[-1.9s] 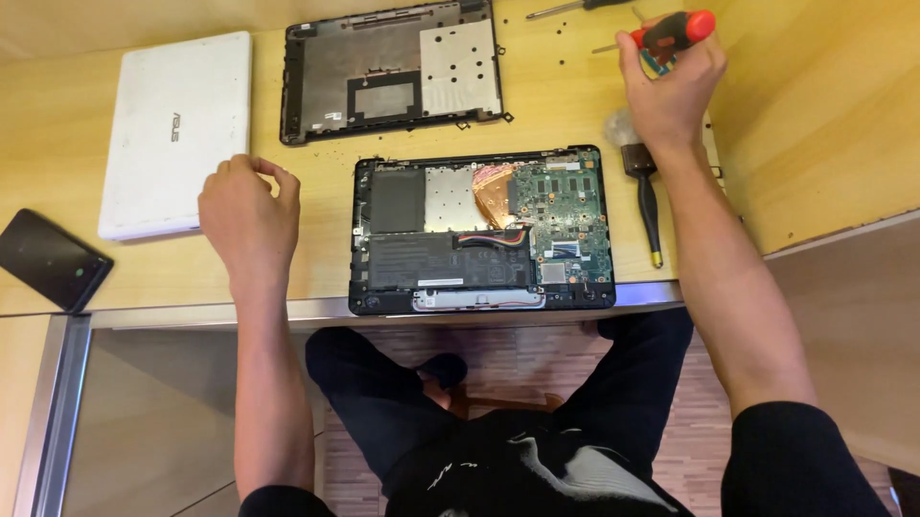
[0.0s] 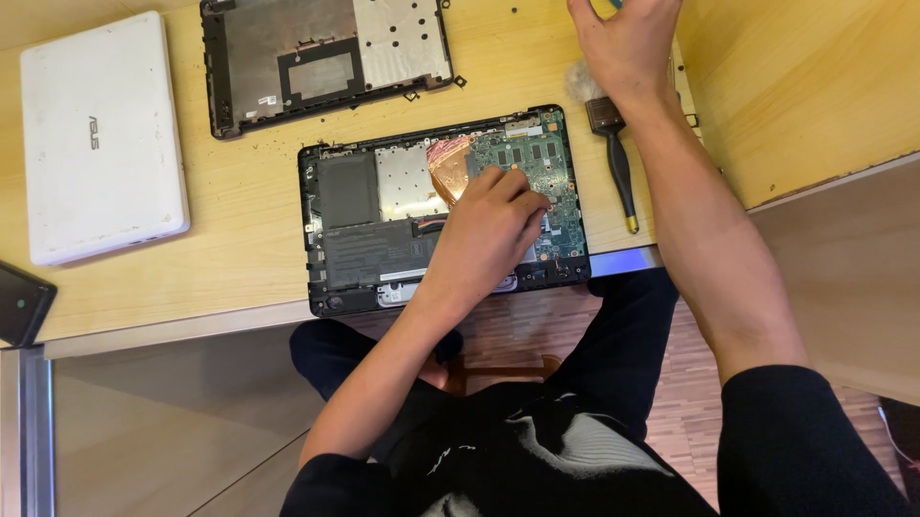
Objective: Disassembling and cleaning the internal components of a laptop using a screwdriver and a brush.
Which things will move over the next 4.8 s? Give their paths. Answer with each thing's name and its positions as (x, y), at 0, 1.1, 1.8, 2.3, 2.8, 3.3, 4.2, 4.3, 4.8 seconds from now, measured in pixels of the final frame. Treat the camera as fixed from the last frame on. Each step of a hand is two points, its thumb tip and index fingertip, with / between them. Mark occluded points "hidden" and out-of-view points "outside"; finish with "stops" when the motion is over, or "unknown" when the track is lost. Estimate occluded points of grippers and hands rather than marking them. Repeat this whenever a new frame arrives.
red and black screwdriver: hidden hidden hidden (708, 124) (678, 174) (679, 205) (647, 159) (629, 149) (617, 154)
left hand: (541, 210)/(541, 209) (536, 205)/(535, 201) (526, 213)/(536, 213) (531, 226)/(544, 211) (523, 223)/(523, 230) (540, 224)/(546, 215) (538, 223)/(547, 210) (536, 216)/(546, 211) (571, 205)/(573, 199)

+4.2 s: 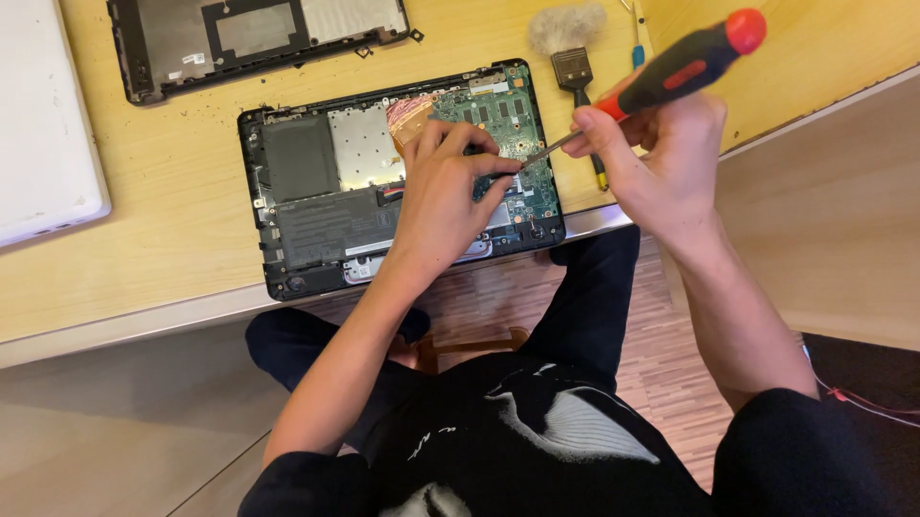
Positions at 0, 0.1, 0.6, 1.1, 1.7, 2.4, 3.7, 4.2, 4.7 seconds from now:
red and black screwdriver: (630, 96) (612, 85) (605, 88) (541, 82) (574, 86) (599, 44) (162, 116) (214, 136) (217, 144)
black-handled dusting brush: (576, 83) (576, 83) (576, 83) (576, 83) (576, 83) (576, 83) (402, 88) (331, 107) (404, 61)
left hand: (512, 179)/(521, 166) (510, 172)/(520, 166) (548, 155)/(549, 149) (544, 151)/(530, 153) (549, 162)/(538, 141) (542, 149)/(548, 143) (183, 215)/(178, 195) (193, 215)/(191, 203) (188, 212)/(179, 192)
right hand: (575, 109)/(584, 122) (556, 105)/(569, 125) (532, 133)/(547, 107) (493, 131)/(526, 124) (521, 136)/(531, 132) (528, 127)/(552, 134) (398, 107)/(426, 110) (348, 115)/(358, 104) (387, 53)/(372, 49)

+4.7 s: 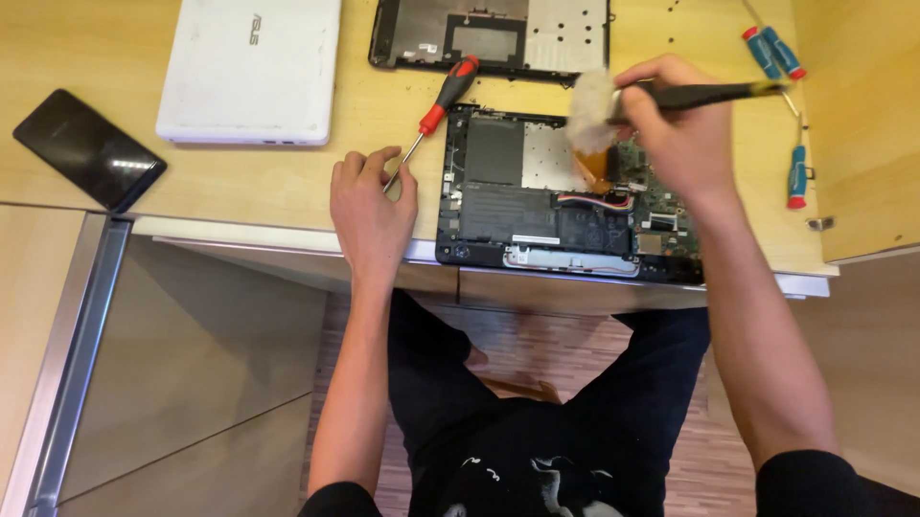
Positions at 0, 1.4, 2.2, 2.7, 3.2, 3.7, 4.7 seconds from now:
black-handled dusting brush: (664, 98) (747, 154) (739, 185) (895, 325) (775, 327) (685, 353) (719, 351)
left hand: (399, 167)/(397, 150) (589, 180)/(596, 173) (594, 173)/(607, 161) (600, 167)/(602, 152) (602, 162)/(595, 148) (602, 161)/(605, 126) (602, 149)/(606, 127)
right hand: (630, 91)/(620, 84) (709, 164)/(708, 151) (713, 190)/(708, 190) (857, 256)/(848, 250) (747, 290)/(740, 279) (685, 320)/(670, 302) (706, 326)/(680, 309)

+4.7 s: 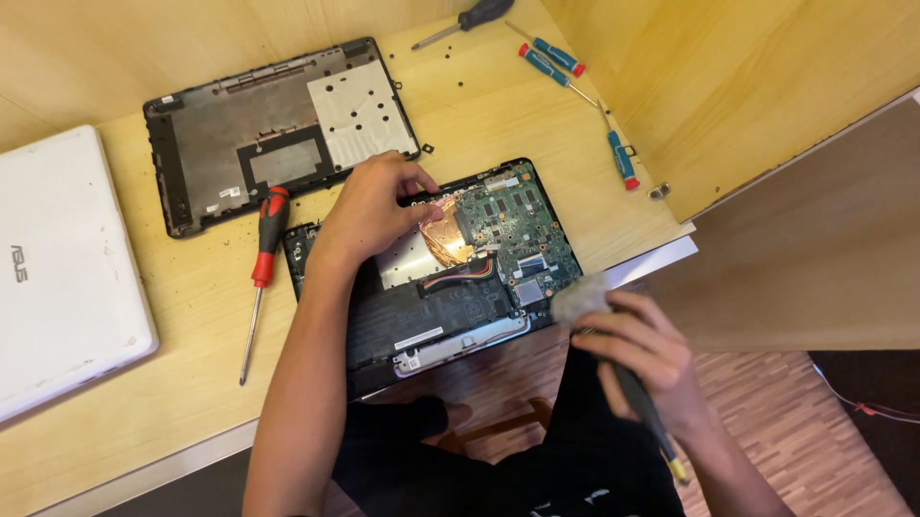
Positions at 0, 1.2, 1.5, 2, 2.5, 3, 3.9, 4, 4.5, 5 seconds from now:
black-handled dusting brush: (624, 373) (507, 403) (520, 392) (450, 432) (401, 441) (551, 328) (532, 212) (517, 221) stops
left hand: (441, 216)/(435, 194) (440, 215)/(433, 194) (441, 212)/(433, 186) (443, 211)/(437, 192) (444, 211)/(436, 190) (411, 177)/(410, 162) (394, 378)/(392, 381) (389, 374)/(390, 383) (395, 382)/(386, 373) (397, 397)/(395, 372)
right hand: (604, 351)/(573, 347) (518, 376)/(497, 369) (529, 373)/(508, 355) (455, 403)/(432, 391) (394, 401)/(393, 381) (506, 293)/(504, 284) (567, 211)/(544, 173) (558, 238)/(542, 182) (475, 352)/(481, 350) (436, 338)/(440, 327)

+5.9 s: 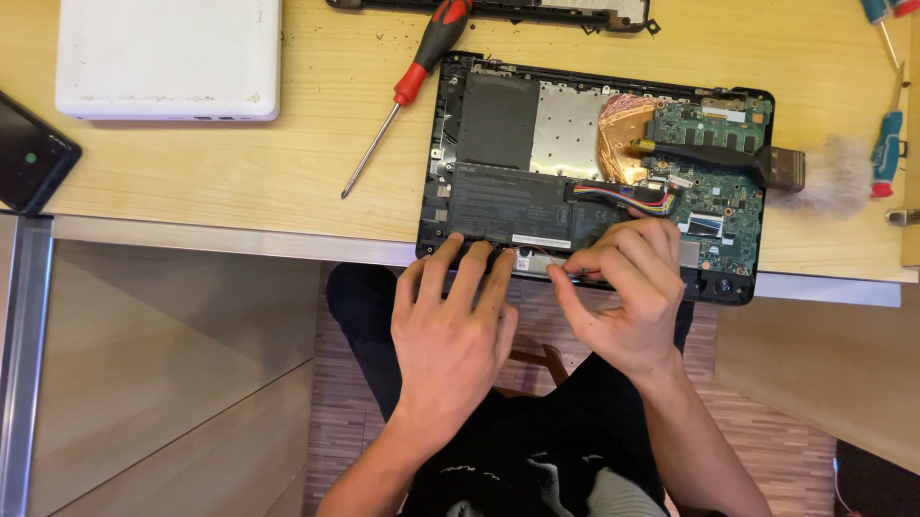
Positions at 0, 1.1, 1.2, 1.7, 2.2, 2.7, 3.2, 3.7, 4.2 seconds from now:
left hand: (493, 286)/(508, 252) (497, 281)/(503, 249) (493, 280)/(499, 257) (514, 302)/(504, 251) (498, 257)/(495, 242) (502, 249)/(501, 245) (511, 264)/(507, 246) (500, 273)/(496, 243) (504, 270)/(502, 245)
right hand: (553, 254)/(568, 272) (523, 261)/(529, 269) (523, 260)/(527, 267) (529, 252)/(538, 262) (521, 255)/(531, 269) (516, 254)/(526, 267) (524, 252)/(530, 256) (519, 263)/(522, 267) (521, 256)/(523, 261)

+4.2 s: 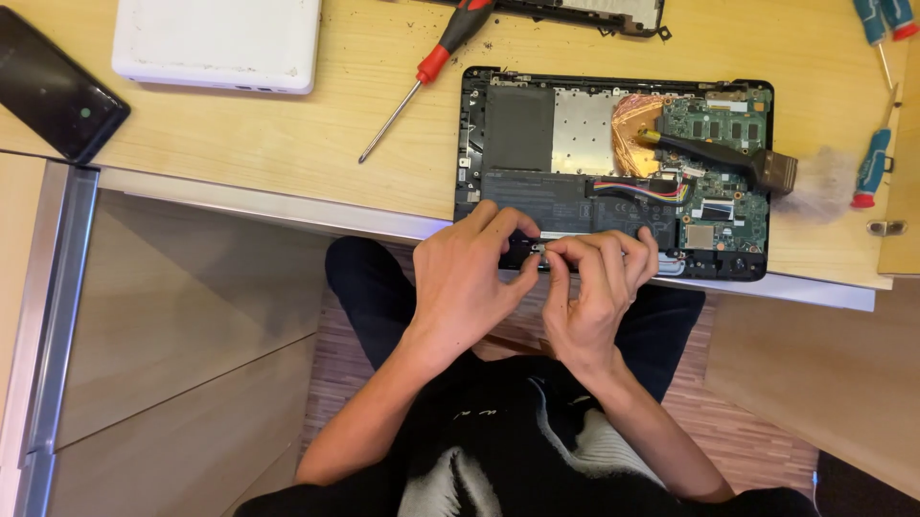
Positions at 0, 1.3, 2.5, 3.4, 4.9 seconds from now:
left hand: (536, 261)/(534, 238) (543, 242)/(553, 237) (564, 271)/(574, 249) (568, 281)/(593, 251) (610, 284)/(615, 253)
right hand: (550, 247)/(551, 252) (599, 247)/(602, 248) (608, 253)/(611, 253) (633, 254)/(638, 251) (640, 252)/(651, 250)

